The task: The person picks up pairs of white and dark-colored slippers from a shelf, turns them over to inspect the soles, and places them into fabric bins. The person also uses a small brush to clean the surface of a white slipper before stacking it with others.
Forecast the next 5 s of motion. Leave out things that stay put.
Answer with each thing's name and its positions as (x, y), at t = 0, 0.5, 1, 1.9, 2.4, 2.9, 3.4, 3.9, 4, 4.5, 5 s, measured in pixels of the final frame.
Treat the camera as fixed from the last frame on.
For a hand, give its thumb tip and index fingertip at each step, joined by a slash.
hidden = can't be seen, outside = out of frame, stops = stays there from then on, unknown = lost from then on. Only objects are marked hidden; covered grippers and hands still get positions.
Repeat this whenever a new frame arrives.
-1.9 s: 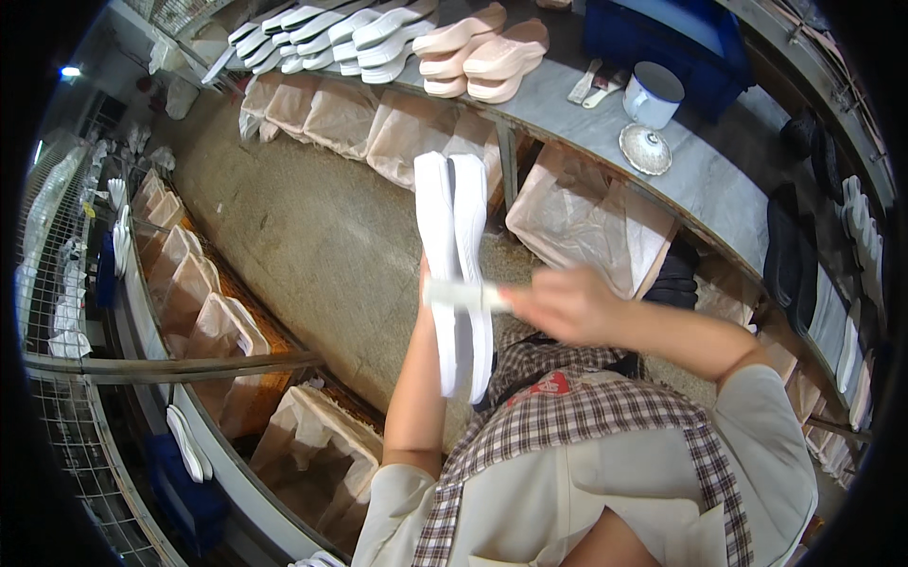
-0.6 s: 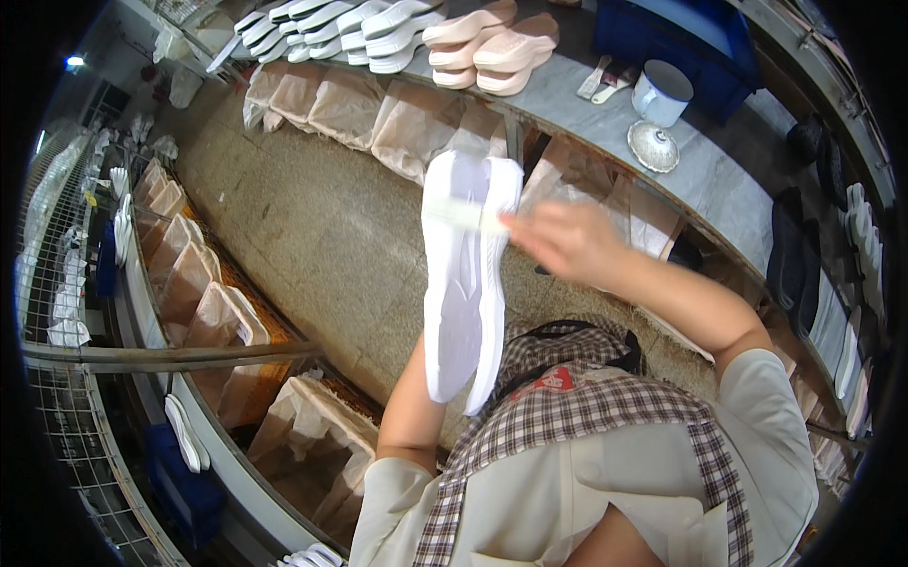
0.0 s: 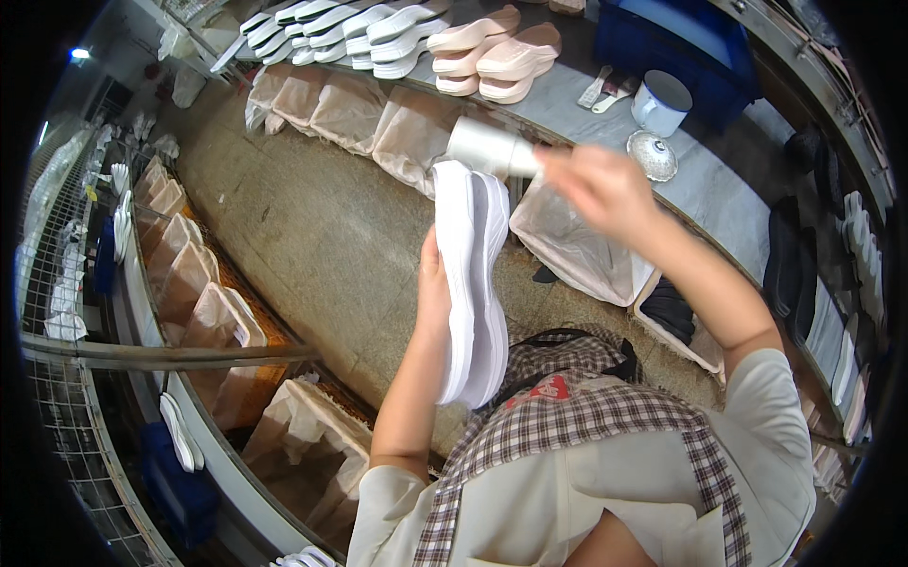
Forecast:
small white brush: (505, 150) (503, 217) (583, 160) (702, 174) (702, 174) (702, 174) hidden hidden hidden hidden hidden
pair of white slipper soles: (471, 281) (480, 281) (493, 269) (515, 268) (493, 451) (532, 560) outside outside outside outside hidden
left hand: (452, 236)/(448, 218) (456, 234)/(457, 214) (468, 231)/(463, 206) (500, 244)/(524, 229) (447, 439)/(466, 411) (540, 561)/outside outside outside outside outside outside
right hand: (552, 180)/(539, 160) (542, 240)/(525, 221) (621, 197)/(611, 172) (707, 168)/(711, 158) (583, 265)/(573, 261) (557, 524)/(525, 518) outside outside outside outside outside

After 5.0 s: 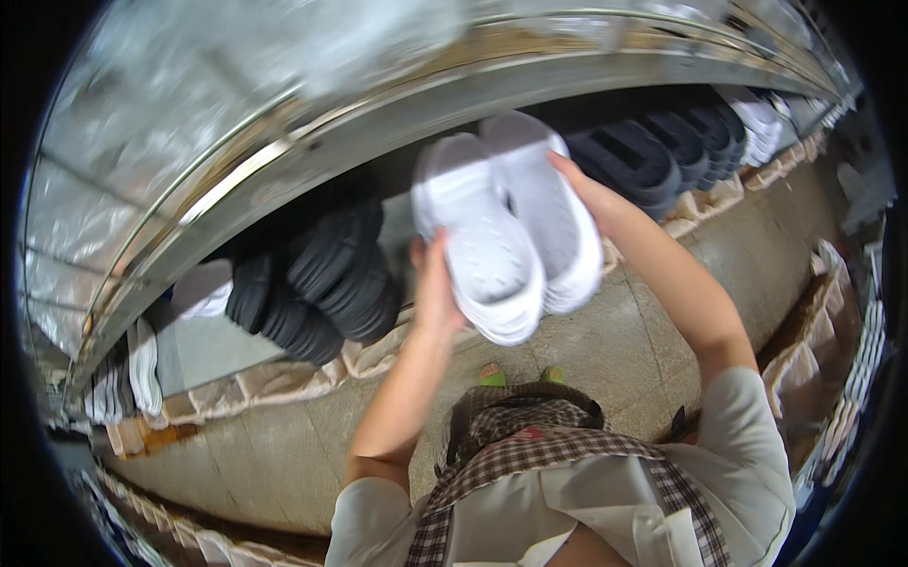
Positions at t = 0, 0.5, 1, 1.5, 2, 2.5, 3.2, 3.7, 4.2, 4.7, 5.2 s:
stack of white slipper soles: (480, 244) (494, 289) (508, 412) (384, 324) (436, 301) (424, 302) stops
stack of white slipper soles: (550, 213) (573, 248) (579, 399) (546, 446) (530, 475) (518, 448) (483, 432) (425, 264) (438, 262) (449, 262) (432, 285)
left hand: (441, 228)/(436, 234) (487, 297)/(449, 273) (495, 424)/(470, 375) (390, 327)/(385, 286) (429, 321)/(443, 294) (510, 412)/(542, 387) (454, 426)/(456, 393) (392, 272)/(396, 243) (411, 291)/(423, 259) (437, 274)/(428, 249) (442, 410)/(457, 390)
right hand: (547, 152)/(519, 176) (604, 234)/(566, 237) (605, 395)/(581, 384) (584, 441)/(565, 433) (568, 467)/(541, 466) (547, 443)/(511, 422) (578, 411)/(577, 394) (522, 460)/(521, 458) (490, 468)/(489, 466) (497, 459)/(497, 458) (531, 452)/(531, 449)

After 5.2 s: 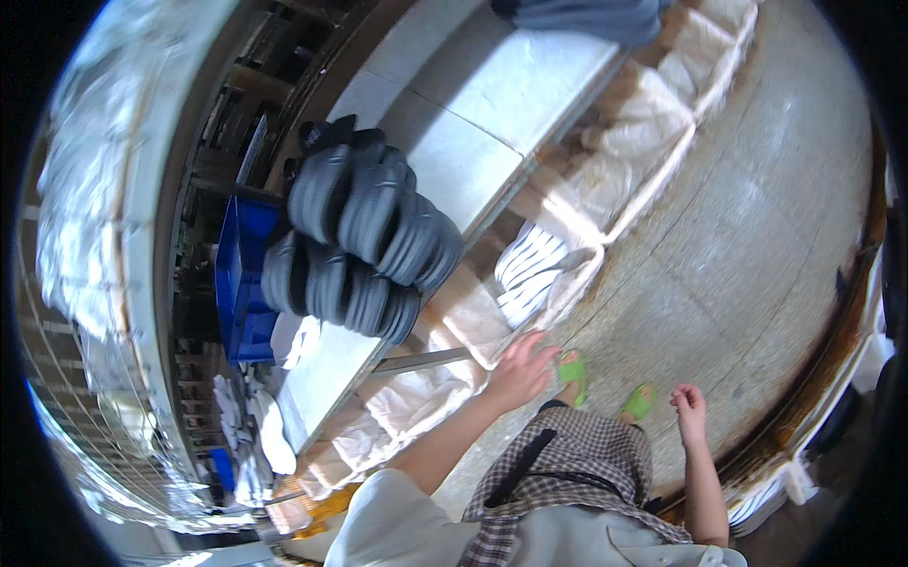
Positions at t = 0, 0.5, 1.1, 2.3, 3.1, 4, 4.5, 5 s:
dark slipper sole: hidden hidden hidden (297, 109) (576, 563) (521, 520) (492, 547) (483, 534)
dark slipper sole: hidden hidden hidden hidden outside (569, 531) (556, 557) (557, 548)
left hand: (549, 374)/(556, 346) (271, 293)/(251, 285) (288, 208)/(294, 199) (224, 167)/(267, 140) (575, 560)/(612, 498) (522, 510)/(547, 477) (505, 517)/(548, 504) (491, 520)/(513, 467)
right hand: (677, 392)/(677, 390) (653, 375)/(655, 370) (596, 412)/(601, 408) (566, 378)/(607, 332) outside (603, 551)/(553, 510) outside/(573, 562) outside/(562, 557)

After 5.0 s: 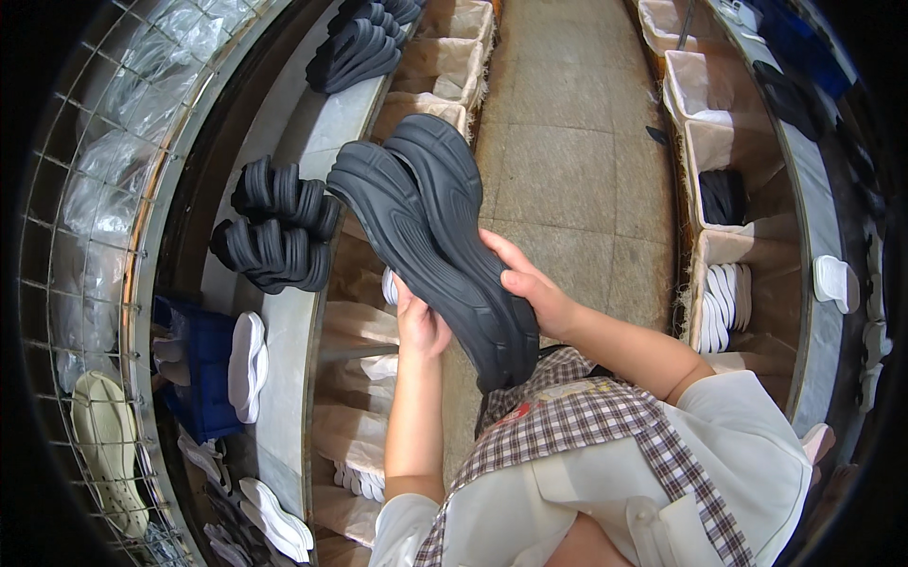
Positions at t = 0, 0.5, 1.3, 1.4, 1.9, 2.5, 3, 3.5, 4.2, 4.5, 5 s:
dark slipper sole: (418, 262) (414, 256) (410, 288) (409, 282) hidden hidden (374, 301) (378, 310) (399, 318) (399, 304) (473, 288)
dark slipper sole: (465, 234) (469, 206) (444, 254) (445, 254) (401, 287) (392, 295) (464, 231) (545, 202) (536, 220) (525, 224) (492, 246)
left hand: (428, 279)/(415, 244) (435, 289)/(407, 248) (412, 262)/(437, 250) (410, 264)/(438, 251) (405, 278)/(433, 251) (395, 287)/(417, 252) (379, 298)/(420, 263) (363, 315)/(418, 263) (395, 316)/(416, 257) (398, 294)/(428, 267) (497, 306)/(436, 257)
right hand: (508, 269)/(473, 234) (482, 322)/(478, 246) (500, 268)/(466, 261) (494, 274)/(467, 261) (463, 361)/(431, 325) (468, 362)/(437, 338) (543, 295)/(481, 226) (622, 215)/(551, 201) (613, 226)/(538, 213) (601, 268)/(542, 221) (516, 334)/(503, 256)

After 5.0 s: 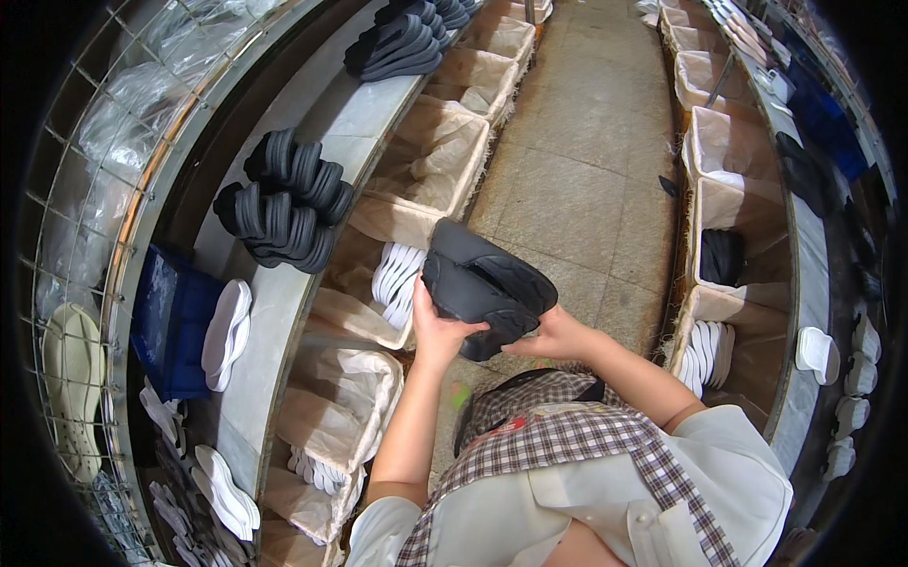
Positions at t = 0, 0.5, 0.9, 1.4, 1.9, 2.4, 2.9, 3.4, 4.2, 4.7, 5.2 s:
dark slipper sole: (471, 301) (474, 306) (407, 298) (207, 233) (219, 215) (222, 201) (219, 236) (234, 235) (268, 343) (302, 432) (291, 441)
dark slipper sole: (499, 264) (500, 265) (479, 234) (284, 116) (290, 153) (303, 154) (298, 173) (329, 191) (397, 312) (408, 413) (392, 444)
stack of dark slipper soles: (275, 227) (275, 227) (275, 227) (275, 227) (271, 228) (274, 225) (273, 253) (286, 283) (336, 357) (358, 407) (348, 419)
stack of dark slipper soles: (299, 173) (299, 173) (299, 173) (299, 173) (322, 175) (345, 180) (354, 206) (390, 248) (444, 340) (451, 416) (427, 452)
left hand: (491, 323)/(441, 264) (485, 310)/(439, 259) (407, 305)/(367, 284) (209, 249)/(218, 237) (220, 241)/(241, 229) (222, 232)/(235, 230) (226, 248)/(245, 236) (251, 249)/(270, 240) (306, 338)/(314, 325) (328, 421)/(341, 408) (319, 441)/(335, 433)
right hand: (506, 353)/(508, 275) (508, 342)/(508, 277) (501, 245)/(494, 226) (255, 79)/(259, 94) (249, 133)/(255, 129) (303, 137)/(303, 161) (319, 162)/(319, 184) (333, 196)/(329, 216) (393, 301)/(378, 311) (397, 395)/(385, 398) (393, 431)/(387, 431)

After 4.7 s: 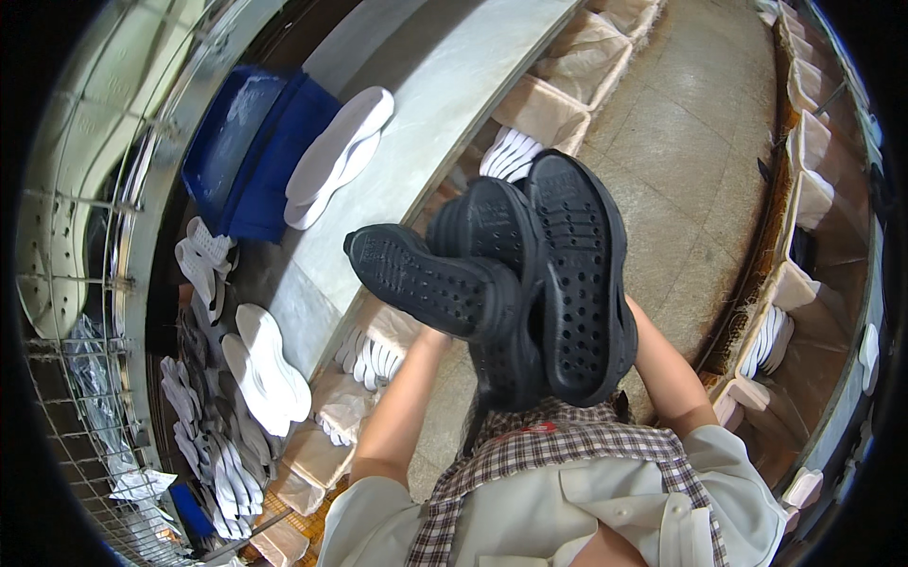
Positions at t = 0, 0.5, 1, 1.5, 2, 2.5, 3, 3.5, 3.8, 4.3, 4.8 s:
dark slipper sole: (428, 283) (373, 309) (407, 302) (403, 275) (437, 336) (477, 314) (516, 292) stops
dark slipper sole: (579, 276) (511, 326) (488, 332) (467, 320) (501, 325) (525, 346) (556, 357) (562, 359) (566, 360) (572, 362) (554, 374)
stack of dark slipper soles: (494, 269) (438, 293) (426, 361) (423, 290) (435, 248) (457, 257) (451, 263) (449, 265) (450, 261) (451, 263) (463, 262)
stack of dark slipper soles: (593, 301) (527, 348) (510, 365) (507, 344) (478, 335) (492, 361) (530, 385) (540, 390) (542, 390) (549, 394) (531, 408)
left hand: (442, 284)/(458, 272) (396, 318)/(418, 312) (393, 316)/(409, 314) (407, 287)/(396, 281) (412, 273)/(395, 250) (441, 290)/(428, 267) (455, 292)/(456, 272) (459, 291)/(455, 271) (455, 284)/(442, 272) (413, 271)/(405, 258) (420, 275)/(408, 254)
right hand: (576, 250)/(550, 256) (519, 309)/(505, 311) (513, 318)/(503, 321) (500, 311)/(508, 308) (512, 337)/(516, 336) (514, 348)/(517, 347) (515, 350)/(519, 349) (514, 359)/(518, 356) (515, 363)/(519, 359) stops

